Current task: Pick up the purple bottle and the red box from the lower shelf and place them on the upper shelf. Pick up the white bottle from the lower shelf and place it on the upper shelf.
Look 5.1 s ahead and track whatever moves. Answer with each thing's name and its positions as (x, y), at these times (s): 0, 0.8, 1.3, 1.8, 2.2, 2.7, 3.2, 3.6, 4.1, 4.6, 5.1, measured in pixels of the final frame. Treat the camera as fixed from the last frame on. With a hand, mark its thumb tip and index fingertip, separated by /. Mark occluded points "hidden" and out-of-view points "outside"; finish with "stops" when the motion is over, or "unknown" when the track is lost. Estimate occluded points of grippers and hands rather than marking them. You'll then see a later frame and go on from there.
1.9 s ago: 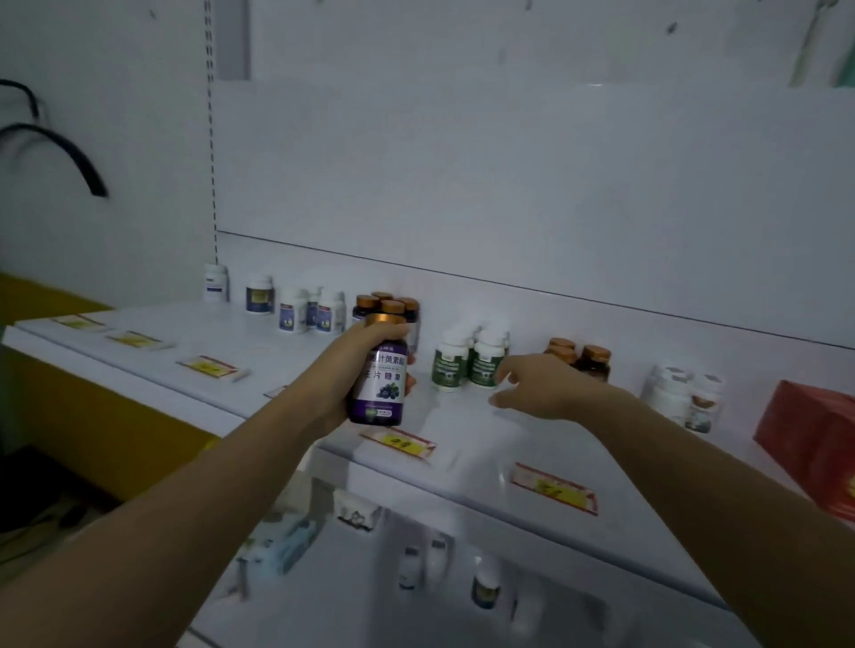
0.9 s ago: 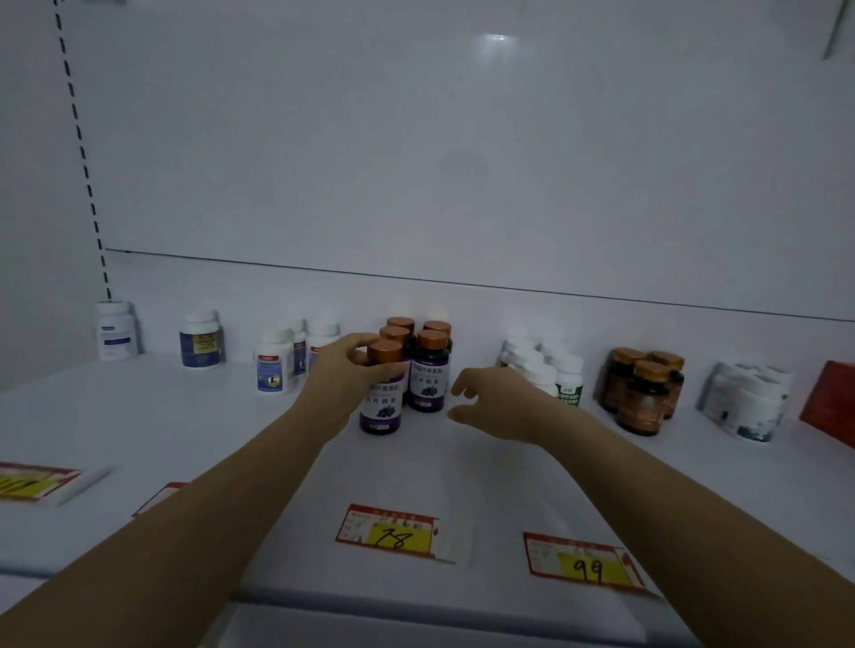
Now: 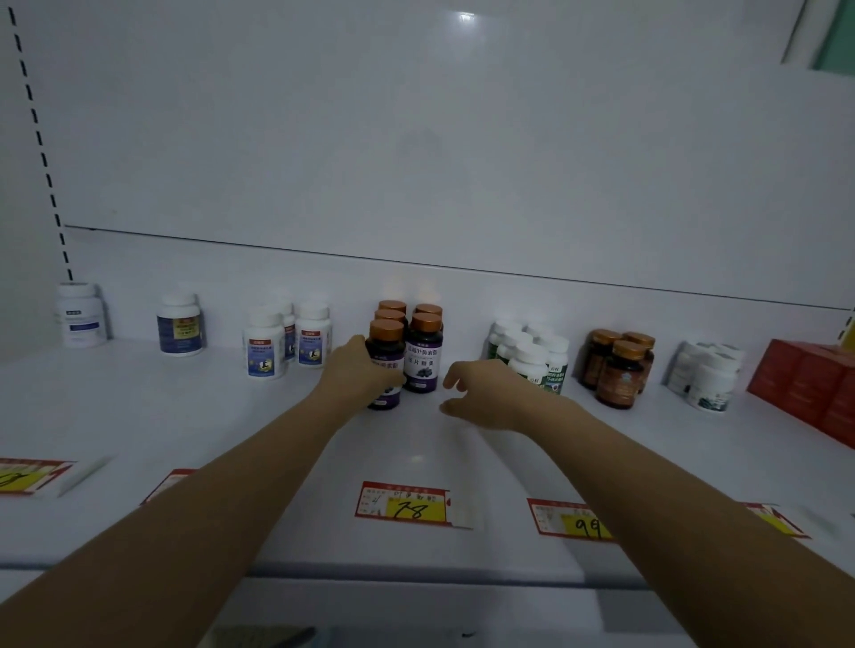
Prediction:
white bottle with blue stripe: (469, 610) (469, 610) (469, 610) (469, 610) (469, 610) (471, 624) outside outside hidden outside outside
white bottle with blue stripe: (491, 591) (491, 591) (491, 591) (491, 591) (491, 591) (490, 601) outside outside outside outside outside
left hand: (404, 375)/(382, 350) (488, 509)/(438, 471) outside outside outside/(447, 609) (481, 619)/(469, 596) outside outside unknown
right hand: (439, 400)/(443, 377) (579, 538)/(575, 485) outside outside (529, 643)/(514, 589) (484, 601)/(479, 570) outside/(513, 641) outside unknown

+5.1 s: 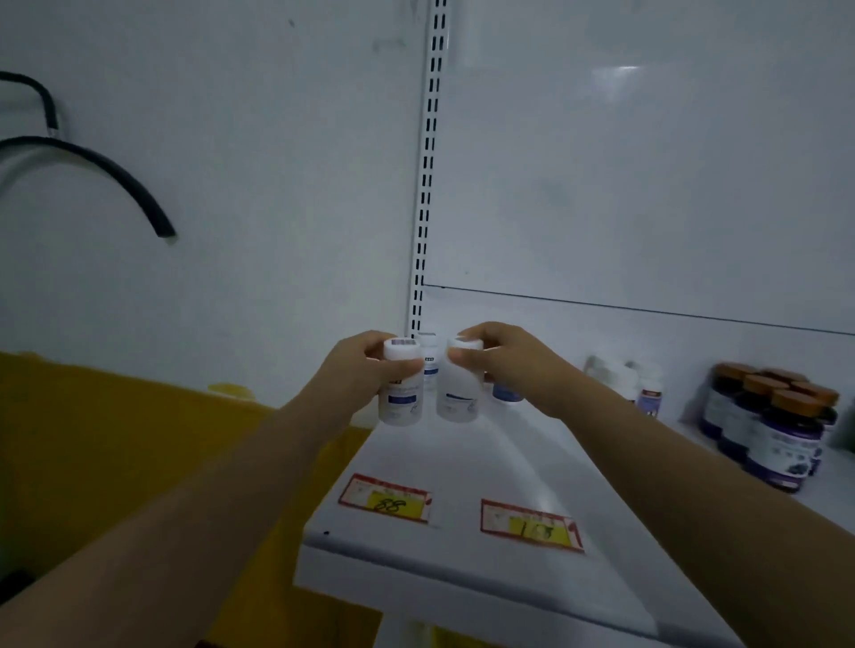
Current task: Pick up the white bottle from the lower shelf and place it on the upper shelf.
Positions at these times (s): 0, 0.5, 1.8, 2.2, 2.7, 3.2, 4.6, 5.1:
white bottle with blue stripe: (401, 382) (411, 369) (422, 369) stops
white bottle with blue stripe: (460, 381) (453, 380) (456, 362) stops
left hand: (417, 365)/(410, 347) (429, 365)/(425, 353) (435, 407)/(417, 362) (420, 431)/(404, 410) outside outside outside outside
right hand: (449, 349)/(453, 341) (445, 360)/(457, 348) (445, 367)/(463, 331) (470, 422)/(488, 397) outside unknown

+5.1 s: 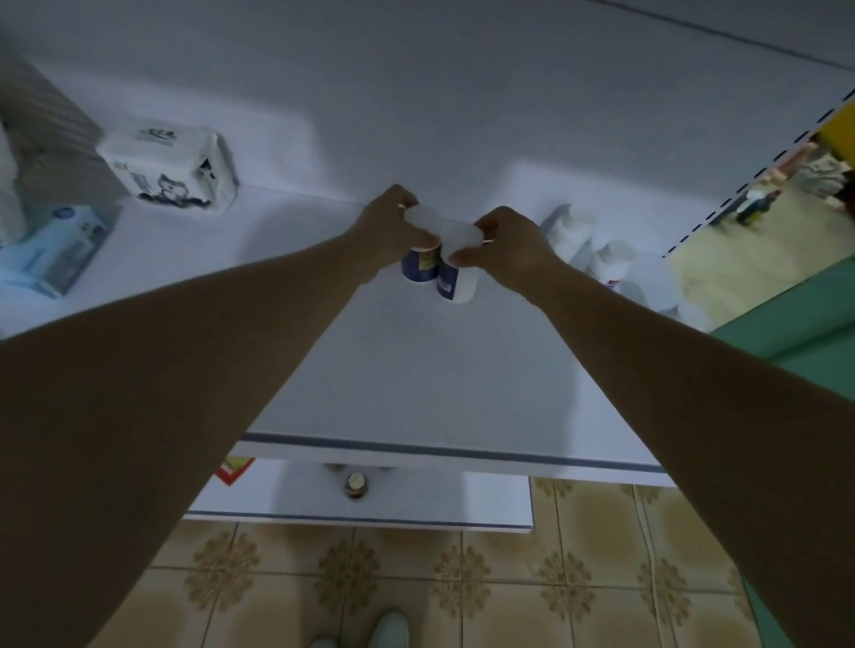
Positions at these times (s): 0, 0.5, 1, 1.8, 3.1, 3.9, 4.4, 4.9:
white bottle with navy and gold label: (422, 247) (386, 316) hidden hidden hidden hidden hidden hidden
white bottle with navy and gold label: (458, 263) (538, 322) hidden hidden hidden hidden hidden hidden
left hand: (436, 240)/(422, 213) (446, 211)/(471, 238) unknown
right hand: (449, 256)/(469, 231) (531, 218)/(485, 228) unknown

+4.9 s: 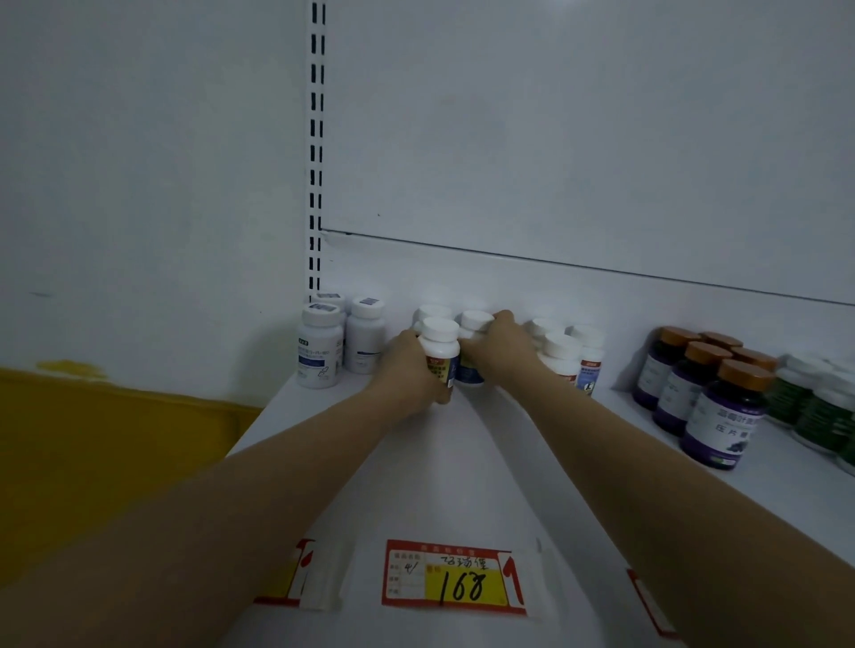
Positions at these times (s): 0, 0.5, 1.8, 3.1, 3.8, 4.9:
left hand: (455, 403)/(432, 357) (448, 431)/(426, 394) outside outside outside unknown
right hand: (456, 335)/(488, 327) (514, 366)/(513, 353) unknown

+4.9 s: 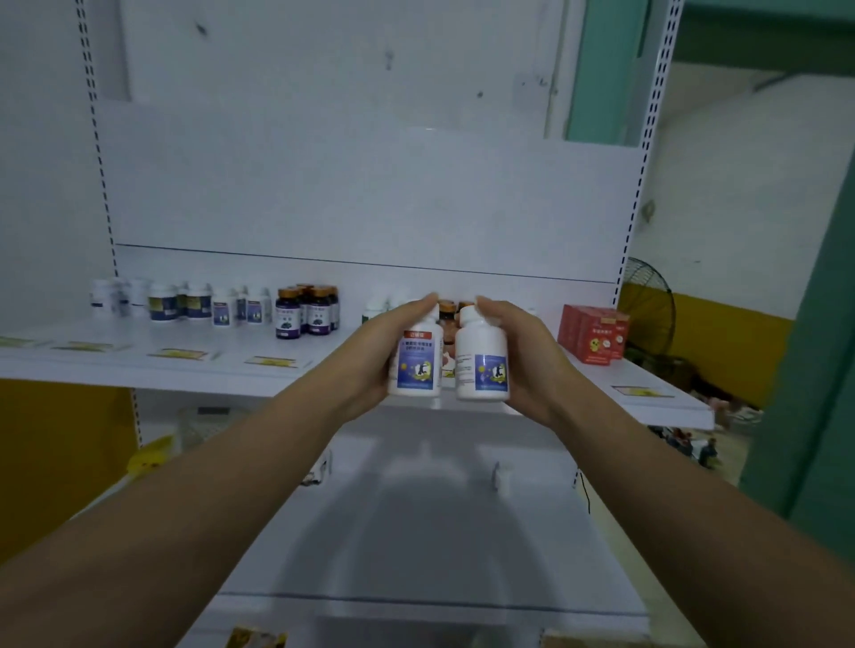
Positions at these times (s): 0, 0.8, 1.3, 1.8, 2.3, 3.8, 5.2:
white bottle with blue and red label: (417, 353) (204, 326) (192, 310) (196, 307) (211, 314) stops
white bottle with blue and red label: (481, 354) (279, 320) (236, 312) (237, 307) (243, 310) stops
left hand: (441, 301)/(460, 315) (227, 326)/(243, 317) (214, 312)/(211, 292) (209, 312)/(201, 296) (218, 324)/(210, 306) (201, 334)/(195, 327) (446, 535)/(437, 509)
right hand: (467, 302)/(451, 310) (254, 287)/(244, 293) (217, 289)/(225, 282) (223, 289)/(240, 284) (231, 302)/(250, 289) (231, 313)/(247, 304) (549, 573)/(557, 538)

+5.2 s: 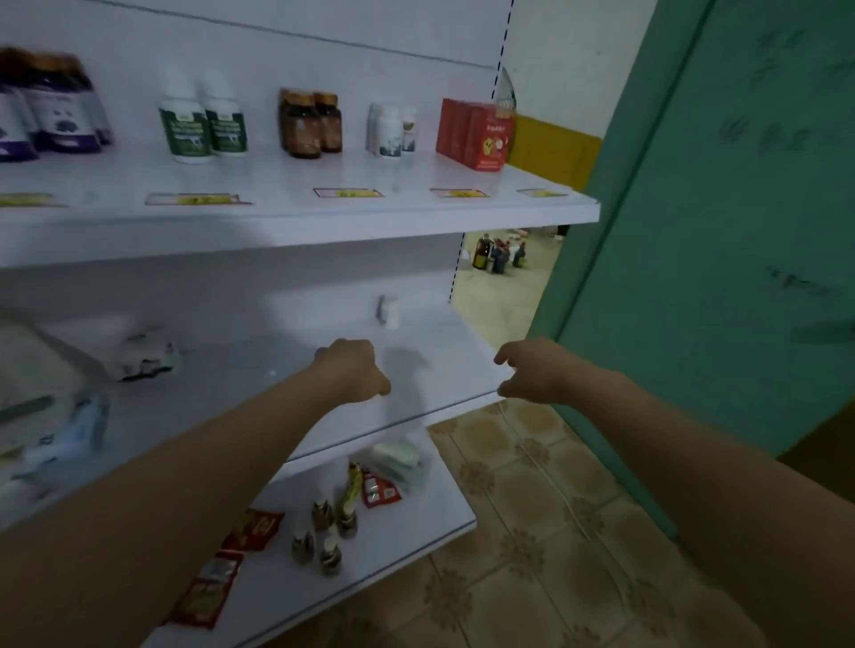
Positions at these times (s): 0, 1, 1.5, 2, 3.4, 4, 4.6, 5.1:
white bottle with blue and red label: (390, 311) (390, 311) (388, 315) (393, 339) outside outside outside outside
left hand: (390, 381)/(366, 358) (363, 369)/(341, 362) (346, 362)/(323, 360) (353, 353)/(322, 348) outside outside outside outside
right hand: (500, 382)/(494, 350) (403, 333)/(406, 313) (379, 308)/(383, 297) (389, 320)/(388, 315) outside outside outside outside

